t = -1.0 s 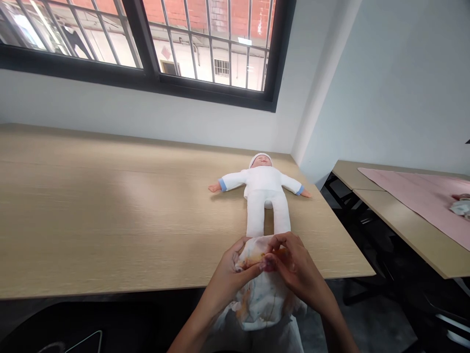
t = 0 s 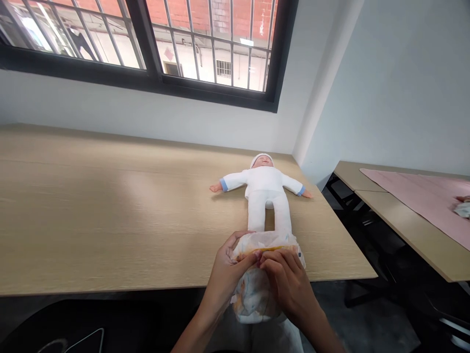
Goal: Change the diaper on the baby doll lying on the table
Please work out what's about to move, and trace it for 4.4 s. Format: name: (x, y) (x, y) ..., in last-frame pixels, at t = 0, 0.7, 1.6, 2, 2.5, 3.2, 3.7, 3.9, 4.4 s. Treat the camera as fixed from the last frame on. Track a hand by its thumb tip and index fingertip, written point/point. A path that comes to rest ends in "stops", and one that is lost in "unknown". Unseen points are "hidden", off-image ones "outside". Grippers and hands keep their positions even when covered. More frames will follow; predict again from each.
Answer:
left hand: (265, 249)/(255, 235) (264, 246)/(256, 237) (267, 250)/(251, 234) (271, 255)/(256, 234) (268, 259)/(255, 234) (263, 260)/(254, 235) (266, 259)/(257, 236) (264, 257)/(256, 236) (266, 255)/(259, 238)
right hand: (271, 269)/(260, 269) (279, 269)/(273, 271) (277, 276)/(271, 280) (279, 275)/(272, 279) (282, 261)/(279, 253) (278, 260)/(267, 250) (281, 257)/(273, 242) (283, 256)/(273, 241) (279, 260)/(275, 237)

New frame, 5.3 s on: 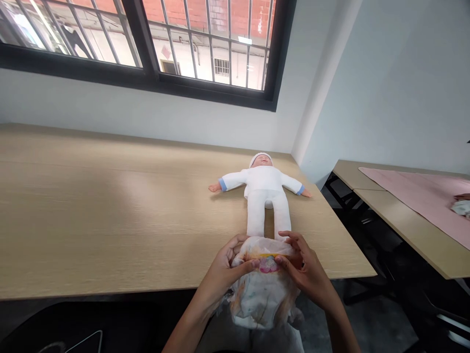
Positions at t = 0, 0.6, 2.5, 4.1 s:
baby doll in white outfit: (264, 192) (264, 192) (265, 189) (259, 172)
white diaper with orange print: (263, 283) (262, 284) (365, 257) (270, 221)
left hand: (263, 261)/(258, 245) (255, 255)/(246, 242) (248, 219)/(280, 231) (261, 130)/(289, 138)
right hand: (280, 259)/(280, 236) (282, 257)/(282, 236) (381, 213)/(375, 206) (270, 250)/(262, 243)

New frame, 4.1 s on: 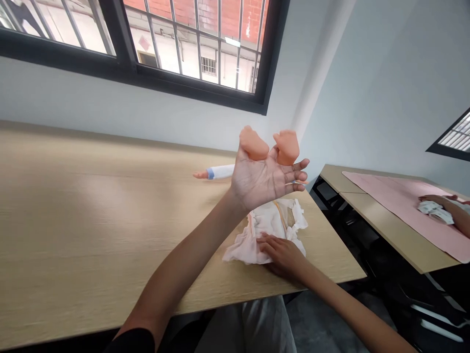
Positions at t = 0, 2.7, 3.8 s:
baby doll in white outfit: (257, 178) (267, 200) (261, 198)
white diaper with orange print: (267, 229) (264, 242) (264, 242)
left hand: (263, 134)/(291, 144) (239, 291)/(274, 288) (242, 242)/(242, 214)

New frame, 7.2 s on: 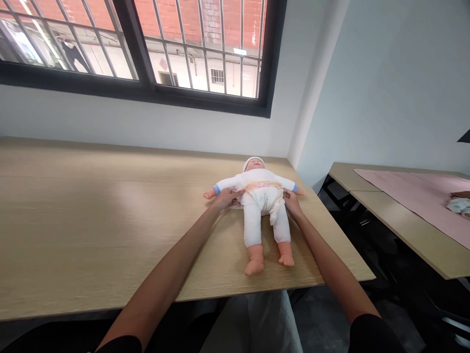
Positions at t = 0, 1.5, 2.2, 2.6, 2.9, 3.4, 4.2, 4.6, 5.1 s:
white diaper with orange print: (262, 197) (252, 194) (253, 195) (253, 195) (255, 194) (256, 194) (256, 195) (255, 194) (251, 192)
left hand: (247, 191)/(241, 196) (285, 202)/(280, 200) (281, 192)/(282, 193) (288, 193)/(284, 197) (283, 192)/(285, 193) (292, 203)/(286, 198) (290, 206)/(286, 192) (293, 207)/(288, 198) (284, 192)/(280, 190)
right hand: (278, 193)/(278, 192) (289, 191)/(292, 202) (293, 187)/(294, 198) (292, 192)/(290, 194) (293, 191)/(291, 188) (296, 188)/(297, 185) (284, 179)/(286, 174) (287, 180)/(288, 175) (290, 181)/(291, 176)

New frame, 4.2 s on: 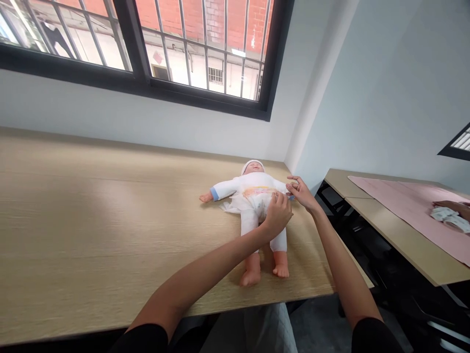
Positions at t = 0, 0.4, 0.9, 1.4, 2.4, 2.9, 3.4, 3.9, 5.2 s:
left hand: (291, 212)/(287, 198) (294, 213)/(289, 204) (286, 198)/(281, 196) (282, 196)/(283, 192) (287, 207)/(282, 206) (284, 208)/(284, 205) (285, 209)/(285, 209) (289, 212)/(283, 199) (287, 209)/(280, 199)
right hand: (287, 184)/(287, 179) (290, 186)/(290, 180) (293, 187)/(292, 181) (297, 188)/(296, 186) (292, 189)/(293, 187) (276, 187)/(276, 184) (278, 189)/(275, 187) (301, 177)/(288, 179) (286, 195)/(285, 191)

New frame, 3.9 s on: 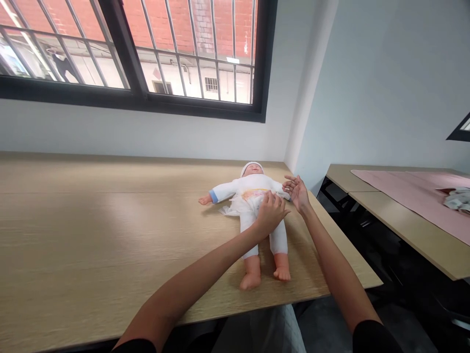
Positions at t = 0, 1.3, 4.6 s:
left hand: (287, 211)/(281, 199) (286, 208)/(278, 199) (236, 200)/(235, 198)
right hand: (297, 174)/(285, 178) (284, 195)/(284, 190) (231, 205)/(229, 208)

